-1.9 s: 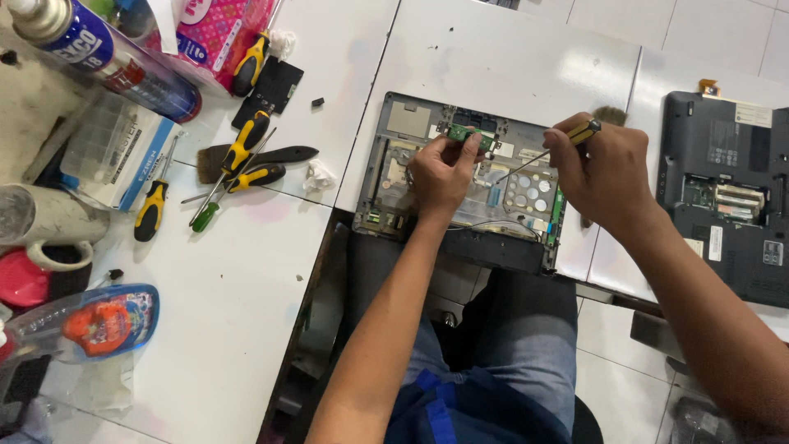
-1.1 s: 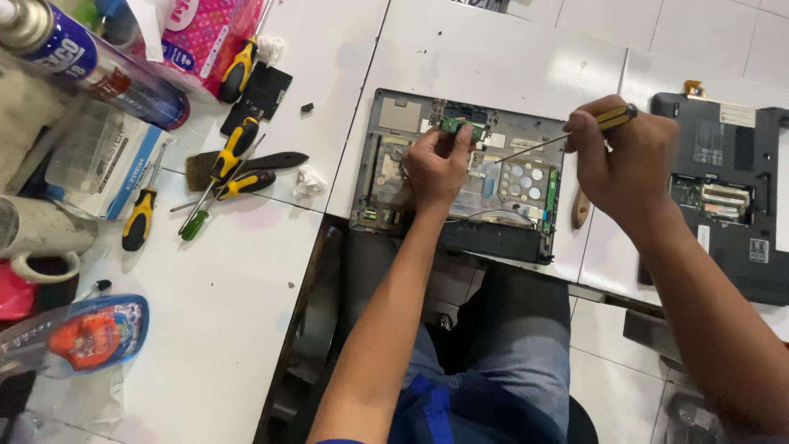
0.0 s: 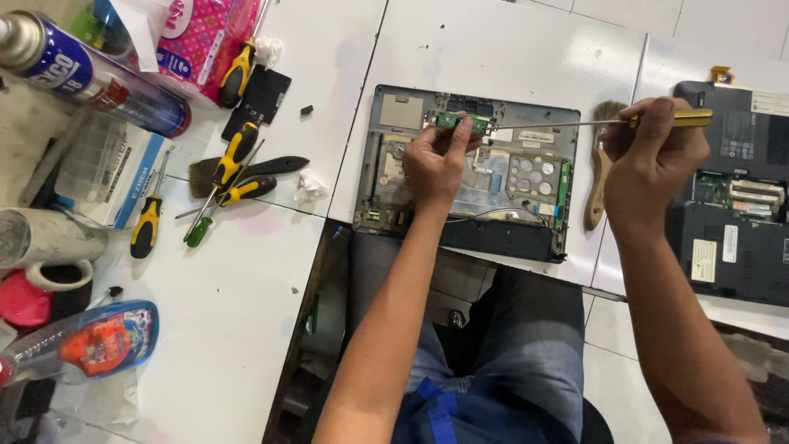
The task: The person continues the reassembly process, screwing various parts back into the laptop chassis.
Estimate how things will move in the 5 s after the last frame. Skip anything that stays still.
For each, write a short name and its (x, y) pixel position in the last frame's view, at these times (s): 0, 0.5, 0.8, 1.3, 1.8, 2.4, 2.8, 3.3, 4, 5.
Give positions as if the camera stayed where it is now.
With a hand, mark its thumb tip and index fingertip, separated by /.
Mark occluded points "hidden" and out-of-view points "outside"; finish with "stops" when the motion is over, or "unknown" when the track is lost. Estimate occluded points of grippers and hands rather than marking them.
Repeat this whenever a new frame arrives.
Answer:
right hand: (665, 102)/(624, 119) (664, 97)/(624, 118) (658, 99)/(622, 115) (660, 99)/(621, 116) (659, 99)/(620, 115) (664, 96)/(622, 115) (667, 94)/(629, 113) (664, 100)/(625, 116) (658, 119)/(619, 128) (654, 121)/(620, 129)

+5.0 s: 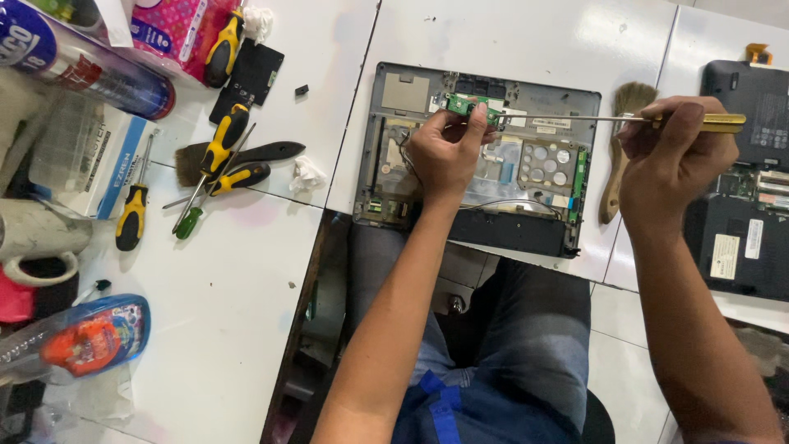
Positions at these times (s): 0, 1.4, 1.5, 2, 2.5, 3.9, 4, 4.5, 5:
long yellow-handled screwdriver: (621, 120) (623, 146) (622, 146) (619, 144) (621, 144) (627, 137) stops
right hand: (693, 109)/(650, 116) (701, 143)/(659, 150) (702, 144)/(658, 151) (700, 141)/(654, 148) (699, 140)/(657, 147) (698, 133)/(658, 140) (701, 134)/(661, 138) (697, 130)/(659, 137) (695, 131)/(655, 137)

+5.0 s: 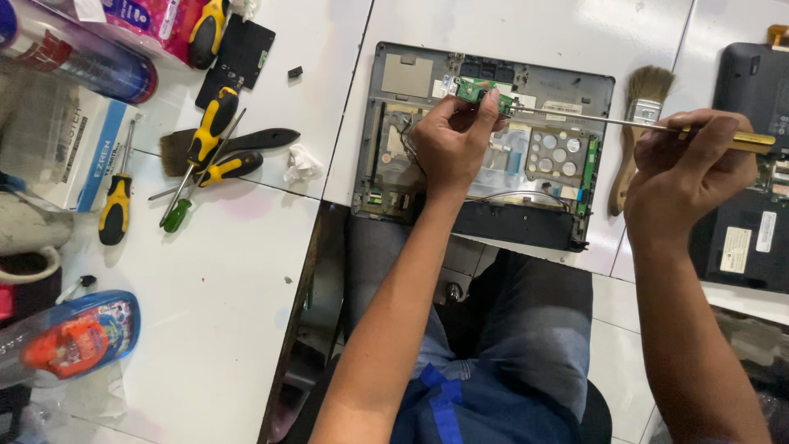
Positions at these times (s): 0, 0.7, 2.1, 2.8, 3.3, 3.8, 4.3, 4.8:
long yellow-handled screwdriver: (644, 126) (646, 123) (622, 136) (605, 143) (613, 143) (602, 146) (608, 142) (600, 156)
left hand: (495, 95)/(495, 97) (497, 96)/(496, 90) (498, 96)/(491, 108) (496, 97)/(493, 105) (499, 99)/(494, 116) (499, 98)/(496, 107) stops
right hand: (722, 121)/(676, 127) (728, 117)/(678, 127) (657, 152)/(662, 150) (674, 142)/(656, 185) (648, 170)/(665, 160) (662, 150)/(653, 159) (666, 156)/(663, 167) (649, 163)/(640, 191)

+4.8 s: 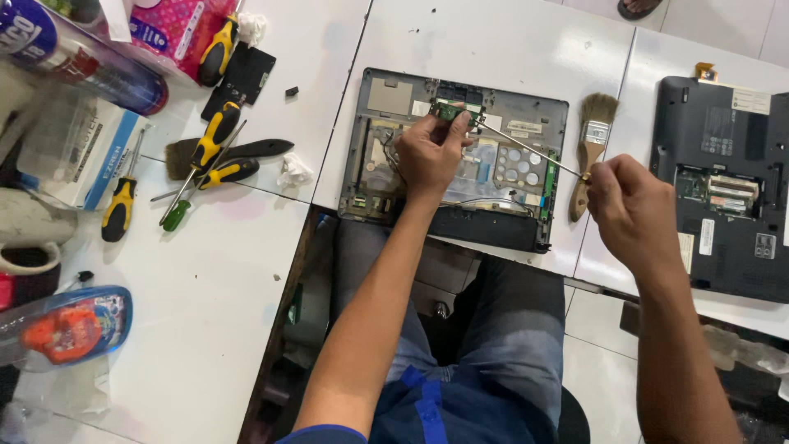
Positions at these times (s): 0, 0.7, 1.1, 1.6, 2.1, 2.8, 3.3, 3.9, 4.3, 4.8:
long yellow-handled screwdriver: (555, 163) (557, 159) (557, 163) (554, 170) (543, 166) (529, 169) (578, 142) (492, 44) (487, 41) (484, 40)
small green circuit board with metal bracket: (457, 116) (457, 115) (457, 115) (459, 116) (456, 117) (459, 116) (365, 68) (362, 87) stops
left hand: (468, 114)/(466, 119) (467, 115)/(465, 107) (469, 116)/(467, 119) (473, 117)/(470, 129) (469, 116)/(467, 107) (471, 117)/(465, 107) (373, 66)/(373, 59) (370, 86)/(363, 71) (369, 87)/(367, 74) (367, 88)/(368, 78)
right hand: (594, 168)/(590, 193) (587, 164)/(592, 178) (577, 192)/(581, 178) (584, 187)/(590, 177) (570, 177)/(563, 185) (556, 187)/(535, 186) (600, 158)/(598, 147) (524, 39)/(515, 42) (523, 37)/(511, 39) (522, 31)/(513, 38)

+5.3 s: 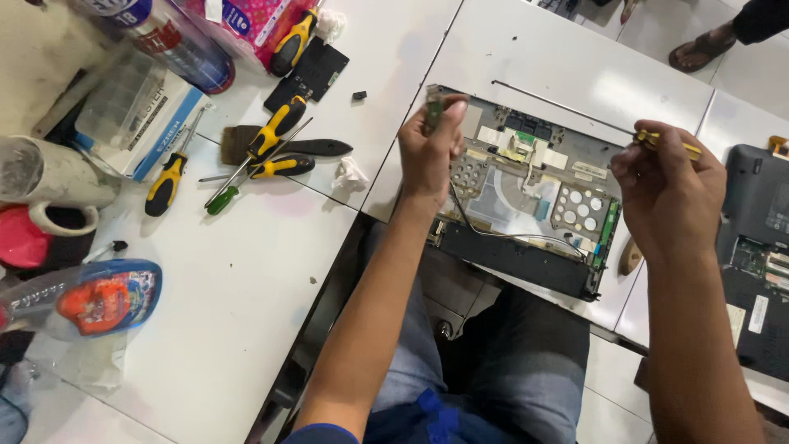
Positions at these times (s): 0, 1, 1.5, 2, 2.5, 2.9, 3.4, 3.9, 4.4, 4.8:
long yellow-handled screwdriver: (598, 121) (628, 176) (618, 256) (611, 245) (609, 249) (595, 235) (592, 217) stops
small green circuit board with metal bracket: (434, 111) (475, 159) (492, 195) (496, 192) (494, 192) (494, 186) (499, 177) (500, 178) (500, 183) (500, 185)
left hand: (461, 109)/(463, 113) (493, 112)/(509, 115) (494, 139)/(520, 136) (501, 138)/(525, 139) (508, 139)/(523, 137) (509, 140)/(530, 140) (528, 145)/(545, 141) (525, 148)/(540, 137) (520, 143)/(538, 144) (522, 146)/(537, 143)
right hand: (664, 131)/(640, 129) (692, 201)/(674, 194) (683, 330)/(670, 293) (674, 316)/(664, 280) (669, 313)/(659, 280) (644, 288)/(635, 264) (643, 266)/(631, 247) (656, 269)/(643, 248) stops

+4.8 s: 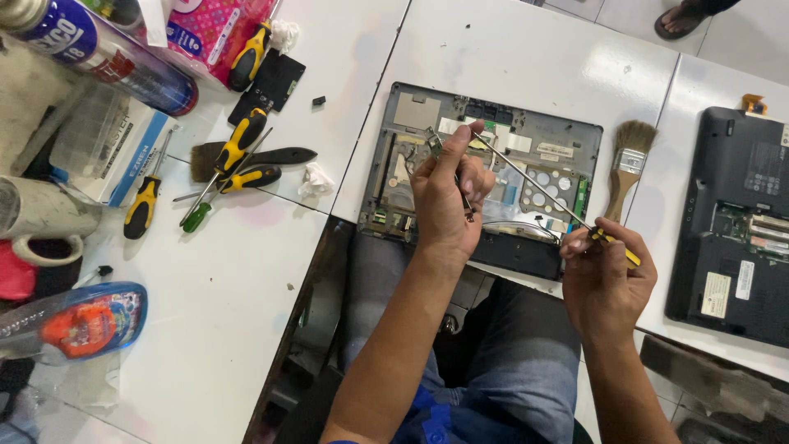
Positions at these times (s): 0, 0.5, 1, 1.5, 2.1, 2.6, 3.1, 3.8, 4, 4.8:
long yellow-handled screwdriver: (558, 201) (562, 202) (573, 209) (564, 215) (559, 225) (555, 227) (534, 221) (572, 205) (558, 206) (557, 207)
small green circuit board with metal bracket: (451, 174) (456, 175) (451, 169) (455, 180) (454, 187) (456, 186) (461, 176) (458, 168) (461, 174) (467, 186)
left hand: (465, 133)/(483, 128) (472, 134)/(489, 132) (488, 146)/(487, 142) (471, 142)/(482, 141) (463, 145)/(478, 140) (465, 146)/(478, 141) (463, 139)/(477, 126) (455, 145)/(475, 120) (460, 147)/(481, 123) (466, 157)/(488, 129)
right hand: (615, 243)/(601, 225) (617, 244)/(604, 224) (627, 245)/(610, 225) (615, 260)/(605, 236) (613, 273)/(603, 250) (604, 272)/(601, 252) (561, 266)/(562, 246) (613, 253)/(610, 232) (598, 249)/(594, 232) (597, 249)/(592, 231)

